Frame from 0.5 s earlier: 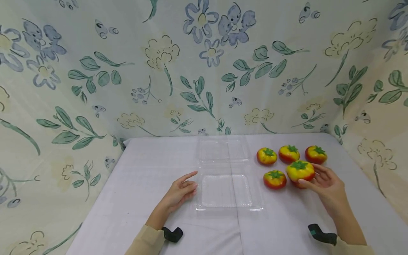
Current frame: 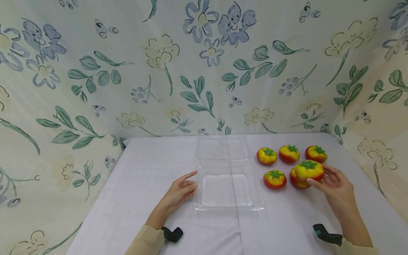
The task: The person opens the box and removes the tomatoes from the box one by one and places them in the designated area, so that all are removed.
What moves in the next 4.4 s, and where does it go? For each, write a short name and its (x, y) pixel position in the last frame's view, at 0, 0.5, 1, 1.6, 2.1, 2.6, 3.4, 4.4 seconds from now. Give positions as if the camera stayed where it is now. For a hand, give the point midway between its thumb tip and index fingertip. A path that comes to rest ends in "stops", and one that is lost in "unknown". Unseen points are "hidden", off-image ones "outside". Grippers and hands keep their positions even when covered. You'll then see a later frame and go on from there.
red and yellow tomato: (309, 171) (316, 171) (321, 171) (324, 170) (324, 171) (323, 172) (322, 173) (323, 175)
right hand: (320, 170) (328, 171) (333, 170) (336, 171) (336, 171) (335, 171) (334, 172) (333, 173)

